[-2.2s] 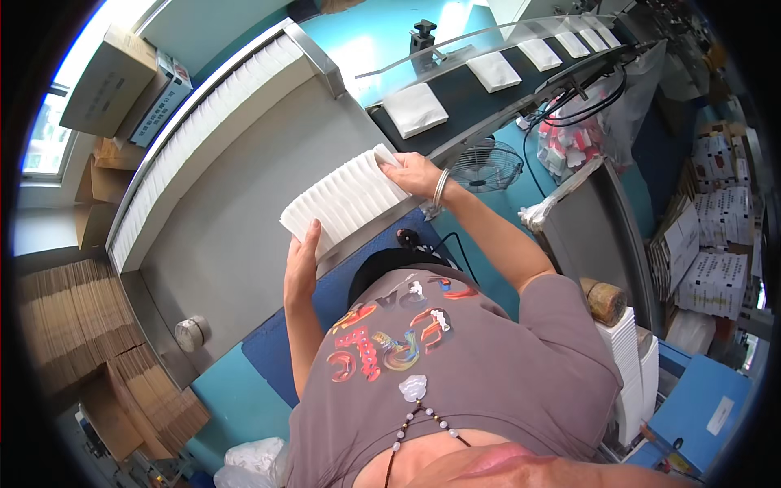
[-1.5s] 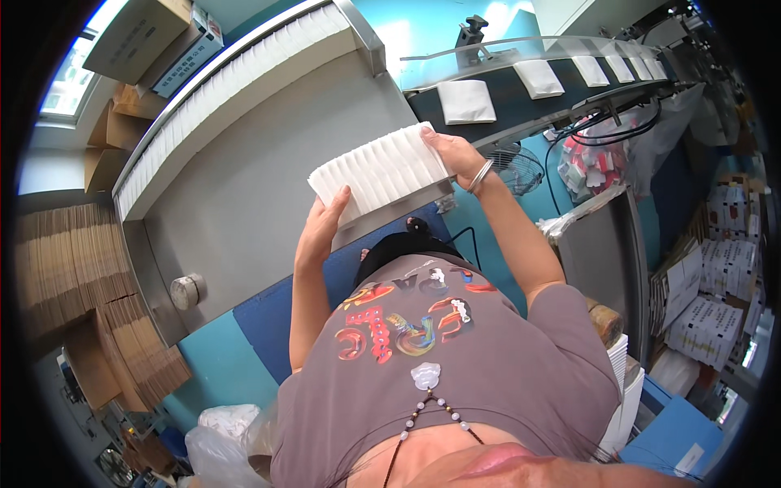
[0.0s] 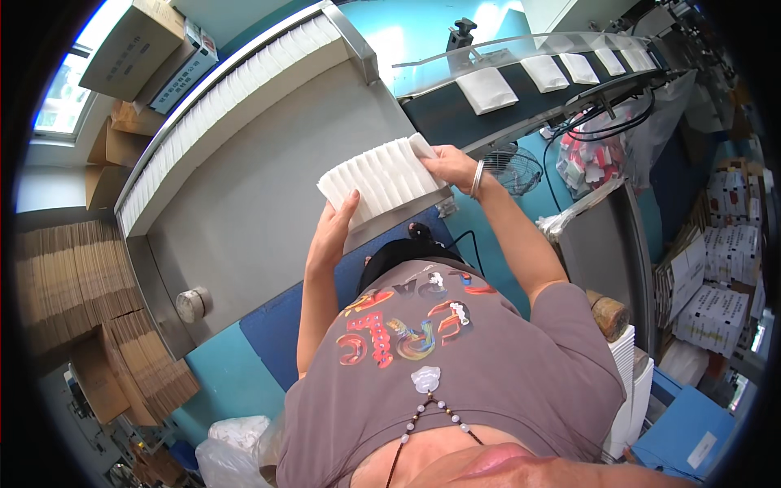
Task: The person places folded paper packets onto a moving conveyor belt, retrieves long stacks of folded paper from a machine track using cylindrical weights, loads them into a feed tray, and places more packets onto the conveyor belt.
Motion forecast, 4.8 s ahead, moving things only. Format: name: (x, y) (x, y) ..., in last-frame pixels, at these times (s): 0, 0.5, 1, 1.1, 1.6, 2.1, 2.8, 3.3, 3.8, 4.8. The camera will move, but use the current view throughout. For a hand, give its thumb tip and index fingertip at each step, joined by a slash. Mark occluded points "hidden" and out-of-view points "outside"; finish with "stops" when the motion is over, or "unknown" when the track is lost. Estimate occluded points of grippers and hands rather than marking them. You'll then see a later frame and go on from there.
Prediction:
short stack of folded white paper: (376, 181) (380, 178) (369, 186) (369, 184) (374, 183) (376, 180) (380, 181) (390, 173) (375, 185) (389, 171)
folded white paper packet: (422, 148) (525, 78) (525, 78) (525, 78) (525, 78) (525, 78) (525, 78) hidden hidden hidden
folded white paper packet: hidden hidden (412, 155) (412, 154) (422, 133) (475, 98) (475, 98) (475, 98) (475, 98) hidden
folded white paper packet: hidden hidden hidden hidden hidden (415, 151) (489, 89) stops
folded white paper packet: hidden hidden hidden hidden hidden hidden (417, 149) (501, 84) stops
folded white paper packet: hidden hidden hidden hidden hidden hidden hidden hidden (404, 158) (556, 67)
right hand: (412, 155)/(410, 162) (416, 138)/(404, 150) (403, 164)/(400, 167) (404, 163)/(402, 166) (438, 124)/(423, 137) (409, 154)/(404, 161) (411, 159)/(407, 163) (412, 140)/(402, 151) (398, 169)/(405, 172) (409, 144)/(399, 155)

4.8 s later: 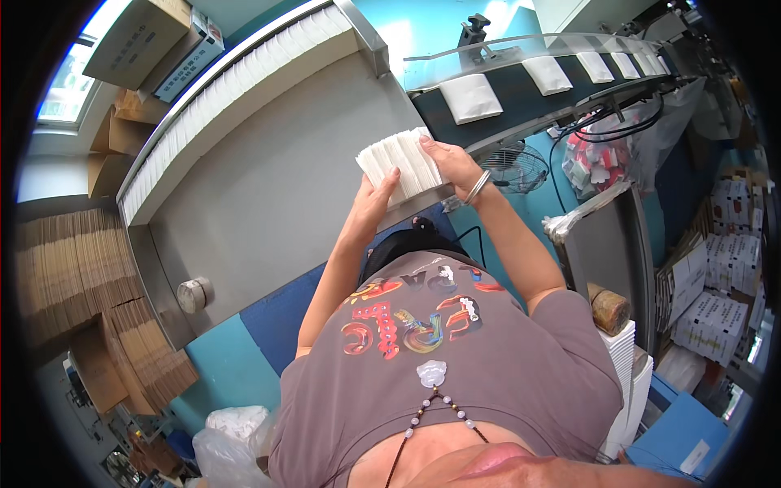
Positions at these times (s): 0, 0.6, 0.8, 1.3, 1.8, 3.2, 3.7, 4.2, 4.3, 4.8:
folded white paper packet: hidden hidden hidden (430, 140) (478, 93) (478, 93) hidden hidden hidden hidden
folded white paper packet: hidden hidden hidden hidden hidden (410, 160) (483, 93) (528, 82) stops
folded white paper packet: hidden hidden hidden hidden hidden hidden hidden (447, 127) (450, 113) (555, 100)
left hand: (395, 169)/(387, 160) (398, 165)/(394, 156) (401, 165)/(395, 156) (389, 170)/(386, 161) (402, 160)/(399, 153) (399, 150)/(395, 146) (397, 176)/(399, 162) (426, 158)/(428, 130) (423, 155)/(420, 126) (514, 217)/(518, 203)
right hand: (420, 139)/(409, 149) (408, 143)/(406, 150) (416, 138)/(407, 148) (441, 124)/(430, 131) (402, 136)/(398, 144) (402, 140)/(393, 145) (493, 96)/(486, 96) (448, 127)/(440, 124) (460, 112)/(457, 105) (568, 220)/(576, 212)

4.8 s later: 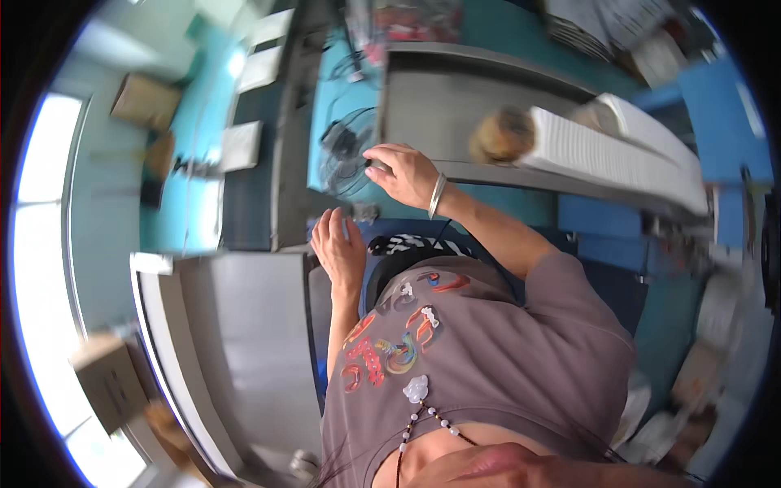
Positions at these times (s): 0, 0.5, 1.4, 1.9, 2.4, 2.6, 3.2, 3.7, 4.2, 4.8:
long stack of folded white paper: (598, 156) (624, 167) (628, 172) (647, 175) (621, 160) (600, 153) (549, 145) (587, 159) (592, 145) (545, 147)
brown cylindrical weight: (504, 134) (504, 134) (504, 134) (504, 134) (504, 134) (504, 134) (500, 94) (617, 165) (635, 174) (632, 173)
left hand: (351, 219)/(340, 208) (506, 128)/(500, 142) (540, 139)/(510, 129) (525, 134)/(489, 130) (519, 134)/(499, 136) (466, 122)/(444, 123) (503, 81)/(474, 53) (625, 168)/(617, 141) (628, 187)/(641, 175) (408, 111)/(384, 121)
right hand: (374, 168)/(373, 152) (526, 163)/(529, 151) (652, 205)/(660, 203) (647, 201)/(656, 198) (643, 191)/(635, 189) (618, 187)/(609, 181) (576, 149)/(569, 141) (544, 150)/(540, 143) (547, 157)/(549, 143) (612, 153)/(591, 156)

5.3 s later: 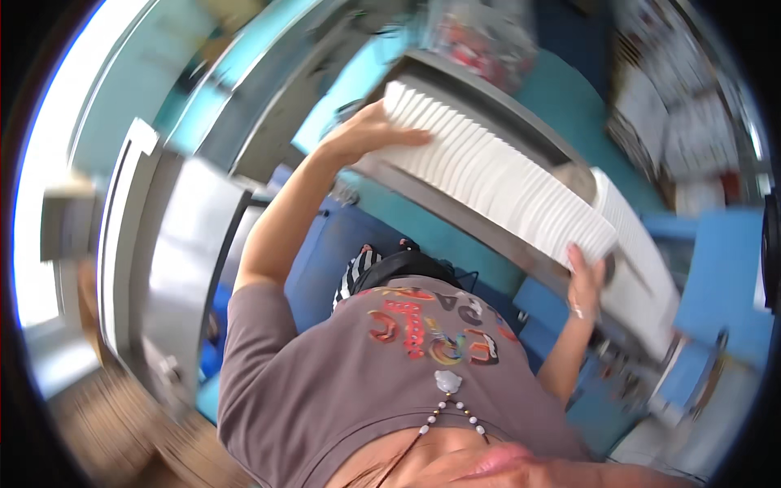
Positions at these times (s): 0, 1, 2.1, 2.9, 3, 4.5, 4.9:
long stack of folded white paper: (498, 177) (175, 325) (183, 306) (179, 279) (182, 274) (191, 260) (213, 260)
folded white paper packet: hidden hidden hidden hidden hidden (204, 172) (214, 137)
left hand: (430, 140)/(424, 121) (192, 372)/(205, 361) (207, 277)/(214, 263) (166, 342)/(168, 337) (167, 342)/(170, 337) (170, 346)/(177, 341) (168, 347)/(179, 340)
right hand: (571, 246)/(582, 234) (133, 280)/(133, 255) (203, 218)/(219, 227) (186, 227)/(202, 207) (192, 211)/(207, 195) (200, 169)/(210, 177) (211, 149)/(223, 164)

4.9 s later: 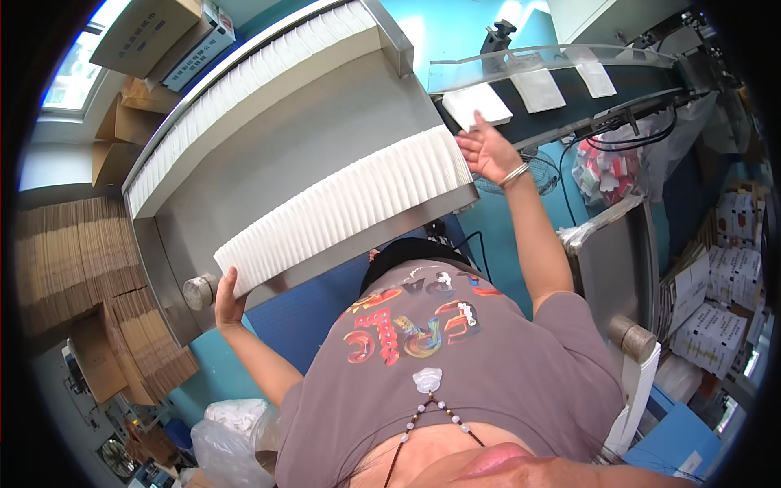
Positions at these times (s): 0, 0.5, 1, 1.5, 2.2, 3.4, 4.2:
folded white paper packet: hidden (472, 122) (530, 92) (530, 92) (530, 92) hidden hidden
folded white paper packet: hidden hidden (461, 144) (523, 93) (523, 93) (523, 93) hidden
folded white paper packet: hidden hidden hidden (454, 146) (537, 88) (537, 88) hidden
folded white paper packet: hidden hidden hidden hidden (457, 136) (577, 83) (577, 83)
folded white paper packet: hidden hidden hidden hidden hidden (463, 135) (551, 87)
left hand: (229, 268)/(239, 259) (228, 267)/(239, 258) (229, 267)/(239, 257) (232, 264)/(244, 254) (234, 263)/(246, 253) (240, 260)/(250, 246) (247, 258)/(258, 244)
right hand: (472, 118)/(455, 134) (482, 115)/(465, 126) (463, 128)/(456, 132) (444, 144)/(441, 146) (466, 125)/(458, 126) (469, 126)/(460, 130) (465, 120)/(447, 135)

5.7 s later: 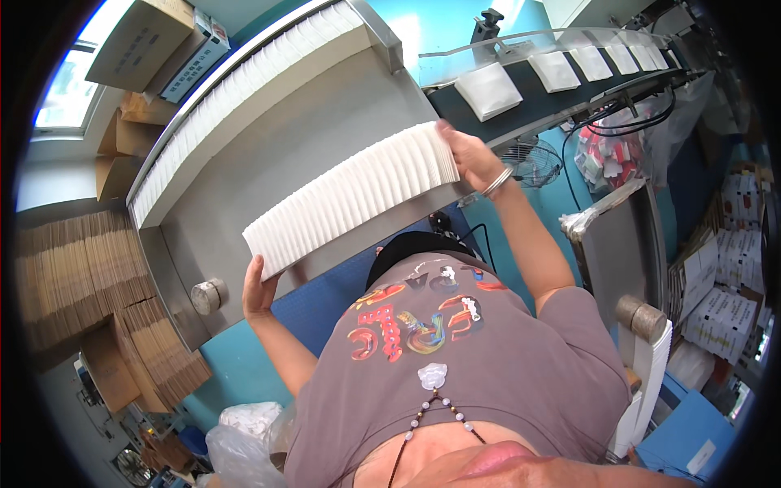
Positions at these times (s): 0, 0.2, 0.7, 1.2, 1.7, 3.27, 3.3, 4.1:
folded white paper packet: (444, 140) (440, 134) (489, 89) (489, 89) (489, 89) hidden hidden hidden
folded white paper packet: hidden hidden hidden hidden (461, 119) (614, 61) stops
folded white paper packet: hidden hidden hidden hidden hidden (447, 130) (450, 130) (546, 74)
left hand: (255, 256)/(269, 242) (256, 255)/(270, 241) (263, 252)/(275, 238) (267, 250)/(279, 235) (271, 247)/(284, 231) (279, 239)/(292, 225) (279, 239)/(292, 225) (286, 235)/(299, 220)
right hand: (442, 124)/(433, 135) (433, 129)/(427, 135) (431, 130)/(426, 137) (461, 115)/(443, 130) (473, 108)/(461, 115) (436, 132)/(434, 137) (437, 135)/(438, 138) (439, 143)/(438, 147)

